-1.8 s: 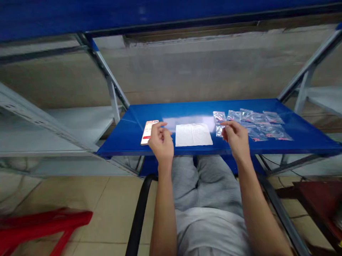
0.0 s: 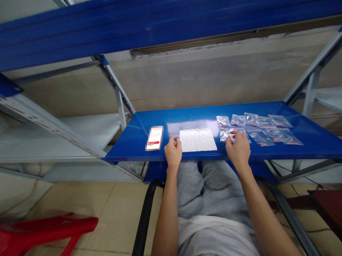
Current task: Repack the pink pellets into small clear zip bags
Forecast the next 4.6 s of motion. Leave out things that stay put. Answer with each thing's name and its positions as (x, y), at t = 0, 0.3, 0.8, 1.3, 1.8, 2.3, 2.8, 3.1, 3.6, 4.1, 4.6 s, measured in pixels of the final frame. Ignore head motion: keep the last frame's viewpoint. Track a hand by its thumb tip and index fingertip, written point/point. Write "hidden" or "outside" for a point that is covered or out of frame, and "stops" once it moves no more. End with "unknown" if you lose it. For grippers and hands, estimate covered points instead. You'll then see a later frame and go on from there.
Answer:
small clear zip bag: (226, 134) (226, 134) (225, 135) (216, 131) (202, 139) (201, 138) (199, 138) (201, 139) stops
left hand: (177, 140)/(179, 139) (177, 140)/(178, 138) (172, 138)/(173, 135) (172, 136)/(170, 132) (199, 131)/(202, 131) (197, 138)/(197, 141) (201, 132)/(197, 135) (203, 132)/(199, 136) (200, 135)/(199, 137) (200, 138)/(202, 139) (198, 135)/(199, 141)
right hand: (229, 137)/(229, 134) (225, 137)/(235, 134) (227, 139)/(229, 131) (215, 137)/(223, 126) (207, 143)/(204, 136) (207, 135)/(210, 129) (198, 140)/(198, 138) (200, 138)/(199, 141) (201, 140)/(199, 142) (203, 139)/(199, 142) (201, 139)/(197, 139)

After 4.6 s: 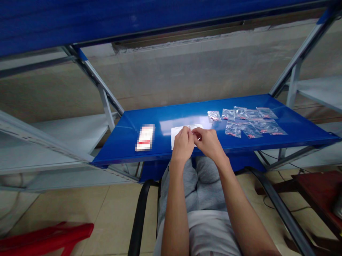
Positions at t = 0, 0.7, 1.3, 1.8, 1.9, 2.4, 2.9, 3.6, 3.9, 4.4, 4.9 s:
small clear zip bag: (193, 134) (193, 132) (190, 131) (192, 131) (192, 131) (194, 129) (193, 130) (192, 130) (193, 129) (201, 123) (197, 116)
left hand: (190, 132)/(191, 137) (193, 134)/(190, 133) (186, 132)/(184, 128) (187, 130)/(184, 127) (186, 130)/(182, 127) (187, 135)/(184, 130) (183, 137)/(186, 132) (178, 137)/(184, 131) (177, 137)/(183, 130) (190, 123)/(189, 121) (192, 117)/(192, 115)
right hand: (193, 135)/(189, 135) (199, 133)/(196, 132) (194, 131)/(194, 124) (199, 128)/(199, 128) (200, 128)/(200, 128) (201, 124)/(202, 124) (202, 125)/(202, 125) (201, 125)/(200, 125) (205, 125)/(205, 124) (210, 125)/(211, 124) (202, 114)/(210, 108)

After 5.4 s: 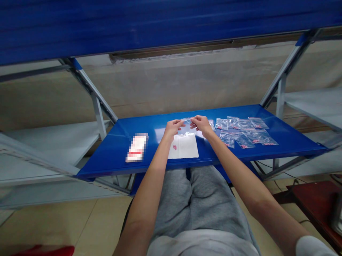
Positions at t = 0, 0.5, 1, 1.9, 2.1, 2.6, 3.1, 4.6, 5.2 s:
small clear zip bag: (211, 124) (211, 124) (211, 124) (205, 125) (206, 127) (198, 130) (195, 147) (192, 151) (191, 151)
left hand: (184, 121)/(185, 122) (182, 126)/(182, 121) (178, 126)/(179, 123) (174, 138)/(172, 133) (173, 140)/(171, 136) (186, 138)/(185, 132) (189, 143)/(191, 139) (190, 148)/(191, 145) (183, 150)/(192, 147)
right hand: (191, 119)/(191, 122) (190, 122)/(191, 120) (192, 122)/(190, 119) (204, 127)/(202, 122) (202, 127)/(202, 123) (194, 126)/(196, 125) (192, 141)/(192, 144) (189, 145)/(196, 151) (191, 147)/(196, 155)

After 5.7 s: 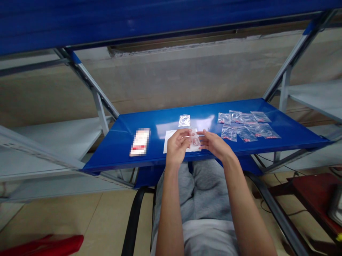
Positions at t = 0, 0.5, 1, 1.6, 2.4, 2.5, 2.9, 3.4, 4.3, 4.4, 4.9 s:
small clear zip bag: (193, 139) (192, 139) (191, 137) (192, 136) (191, 135) (191, 135) (190, 134) (191, 134) (199, 125) (199, 122) (199, 127)
left hand: (193, 139)/(190, 132) (183, 137)/(182, 132) (182, 133)/(181, 133) (187, 133)/(188, 131) unknown
right hand: (201, 131)/(197, 135) (199, 137)/(198, 135) (197, 134)/(199, 135) (197, 135)/(202, 133) (195, 134)/(200, 132) (196, 134)/(200, 132) (197, 134)/(200, 131) (196, 132)/(198, 129) (204, 124)/(207, 122) (203, 124)/(209, 121) (200, 122)/(201, 120)

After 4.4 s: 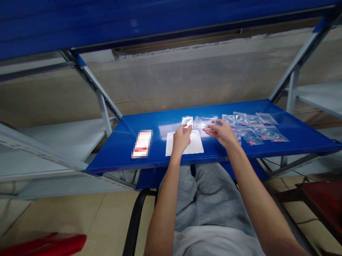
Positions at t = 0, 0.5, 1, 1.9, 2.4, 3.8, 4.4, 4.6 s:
small clear zip bag: (202, 124) (202, 129) (200, 123) (188, 120) stops
small clear zip bag: (237, 137) (237, 137) (237, 137) (237, 137) (229, 135) (202, 142) (200, 142) (202, 136)
left hand: (190, 126)/(190, 125) (194, 125)/(195, 126) (194, 123)/(194, 123) (182, 121)/(183, 118) (219, 143)/(224, 134) (196, 137)/(198, 135) (197, 138)/(197, 137) (200, 135)/(198, 133)
right hand: (206, 125)/(212, 123) (203, 123)/(204, 121) (201, 116)/(202, 116) (215, 126)/(213, 124) (227, 140)/(227, 138) (200, 138)/(201, 141) (204, 134)/(208, 132) (207, 130)/(209, 138)

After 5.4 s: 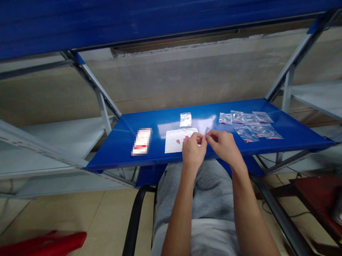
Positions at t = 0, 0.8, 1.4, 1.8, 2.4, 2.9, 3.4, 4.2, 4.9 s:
small clear zip bag: (205, 136) (203, 135) (199, 135) (198, 136) (190, 132) (185, 135) stops
left hand: (205, 138)/(206, 140) (200, 137)/(202, 140) (192, 138)/(199, 136) (193, 140)/(199, 134) (190, 133)/(192, 129) (180, 136)/(182, 132) (176, 139)/(176, 133) (180, 142)/(180, 135) (179, 141)/(179, 135)
right hand: (207, 137)/(204, 140) (208, 137)/(207, 142) (205, 137)/(204, 141) (201, 136)/(202, 141) (204, 130)/(203, 130) (191, 130)/(191, 129) (194, 129)/(195, 128) (192, 129)/(192, 129) (194, 127)/(194, 127)

